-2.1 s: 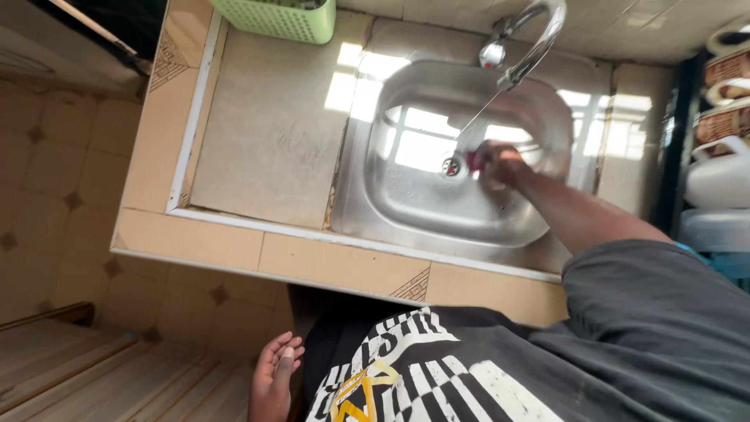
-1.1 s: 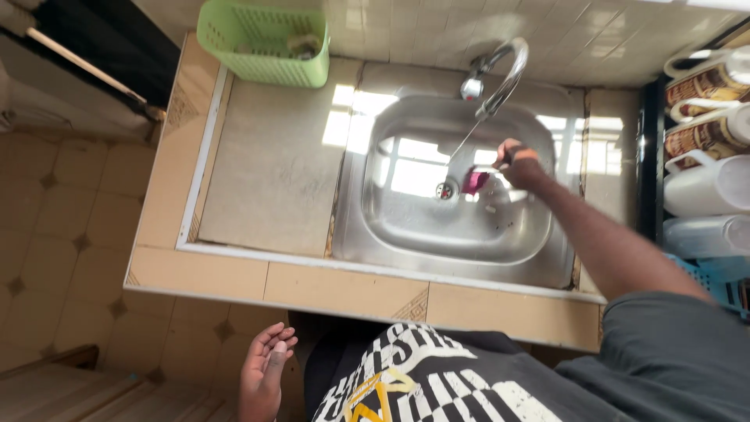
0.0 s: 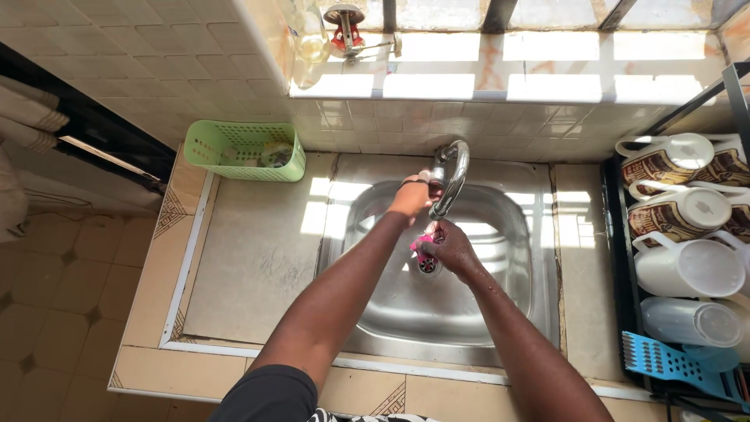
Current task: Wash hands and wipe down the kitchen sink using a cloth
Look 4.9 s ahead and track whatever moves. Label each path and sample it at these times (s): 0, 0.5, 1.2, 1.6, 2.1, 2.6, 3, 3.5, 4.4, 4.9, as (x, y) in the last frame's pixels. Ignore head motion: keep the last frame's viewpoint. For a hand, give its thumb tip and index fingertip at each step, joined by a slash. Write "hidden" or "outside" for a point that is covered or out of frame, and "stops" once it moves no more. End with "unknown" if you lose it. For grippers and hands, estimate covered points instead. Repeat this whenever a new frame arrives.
small pink cloth: (425, 244) (430, 235) hidden hidden (426, 253) (423, 248) (420, 243) (416, 238) (382, 253) (360, 263)
left hand: (429, 194)/(428, 183) (430, 213)/(433, 225) (421, 220)/(427, 233) (418, 221)/(421, 235) (423, 218)/(428, 232) (431, 226)/(423, 231) (427, 227)/(420, 230) (422, 233)/(417, 234) (386, 268)/(383, 265) (355, 262)/(348, 253)
right hand: (418, 245)/(427, 236) (429, 238)/(434, 221) (425, 209)/(427, 224) (412, 217)/(414, 228) (421, 218)/(419, 216) (418, 222)/(411, 215) (417, 222)/(409, 212) (427, 216)/(416, 238) (397, 234)/(402, 262) (387, 239)/(362, 243)

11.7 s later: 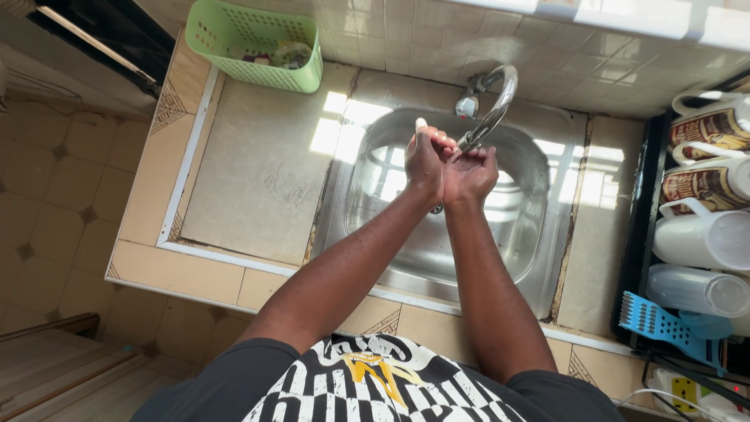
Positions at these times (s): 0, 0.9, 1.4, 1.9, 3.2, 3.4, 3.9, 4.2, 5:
left hand: (430, 125)/(439, 136) (423, 122)/(434, 136) (420, 128)/(430, 141) (398, 192)/(412, 215) (326, 226)/(346, 227) (312, 223)/(337, 227) (284, 226)/(323, 227) (272, 229)/(315, 227) (279, 234)/(312, 235)
right hand: (493, 147)/(480, 156) (496, 142)/(480, 153) (492, 144)/(477, 155) (463, 205)/(453, 218) (453, 156)/(453, 154) (450, 156)/(450, 153) (426, 163)/(429, 167) (345, 215)/(343, 216) (437, 161)/(435, 161)

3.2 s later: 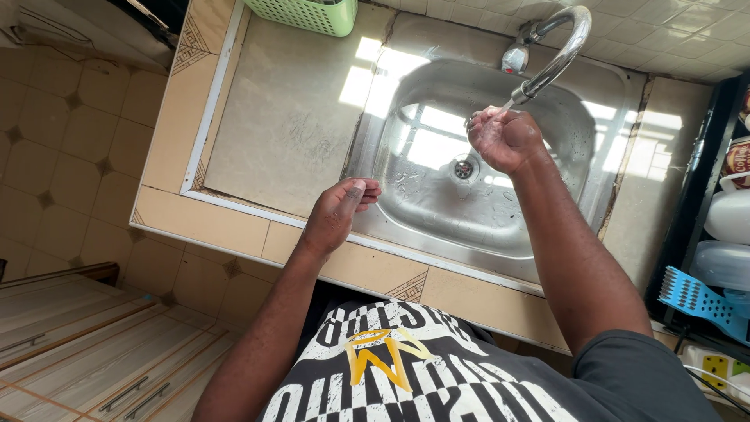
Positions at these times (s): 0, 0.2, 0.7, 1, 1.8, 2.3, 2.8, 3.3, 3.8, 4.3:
left hand: (360, 182)/(378, 185) (346, 178)/(369, 185) (317, 180)/(354, 184) (304, 183)/(345, 185) (311, 188)/(341, 193) (313, 188)/(342, 193) (311, 190)/(342, 195) (310, 192)/(342, 195) (314, 193)/(342, 196) (317, 193)/(343, 198)
right hand: (492, 117)/(493, 115) (490, 117)/(491, 113) (461, 124)/(465, 128) (373, 175)/(372, 176) (475, 123)/(472, 122) (491, 116)/(491, 113) (497, 115)/(492, 113) (468, 125)/(468, 124) (361, 196)/(353, 210) (480, 123)/(478, 119)

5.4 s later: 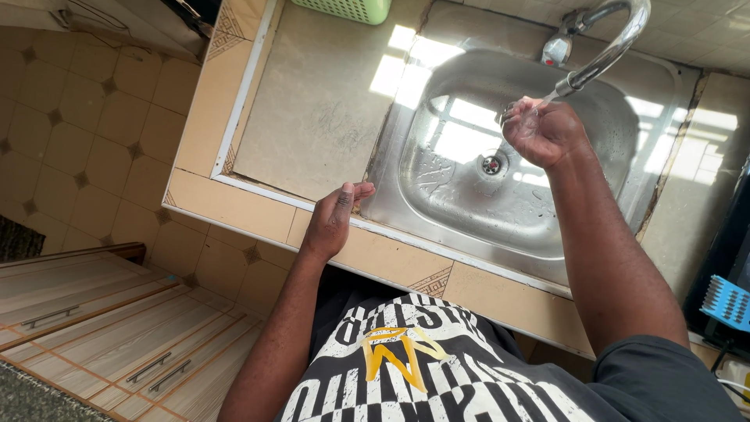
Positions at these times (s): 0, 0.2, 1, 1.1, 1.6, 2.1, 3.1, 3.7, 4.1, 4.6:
right hand: (529, 112)/(530, 106) (524, 110)/(528, 106) (465, 183)/(457, 197) (490, 154)/(477, 166) (531, 108)/(533, 106) (455, 151)/(448, 155) (524, 102)/(529, 99) (531, 143)/(532, 147) (585, 253)/(577, 272) (553, 145)/(527, 152)

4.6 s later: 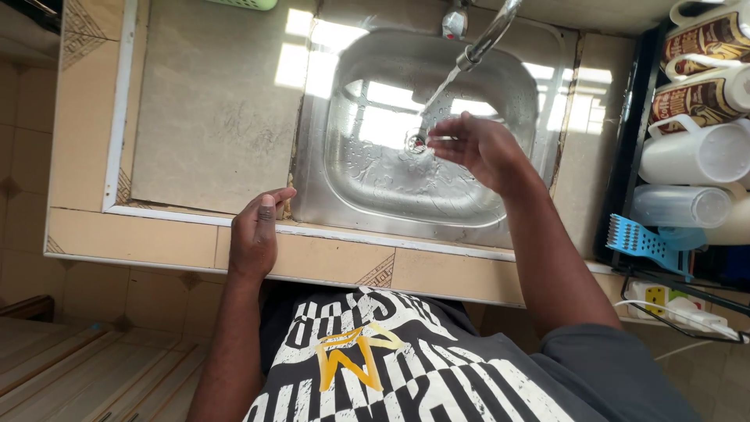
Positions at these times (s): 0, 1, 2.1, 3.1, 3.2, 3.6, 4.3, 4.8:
right hand: (463, 118)/(440, 128) (436, 78)/(442, 73) (456, 210)/(448, 225) (442, 93)/(446, 80) (440, 93)/(444, 81) (440, 90)/(444, 76) (458, 203)/(456, 217) (458, 158)/(442, 173)

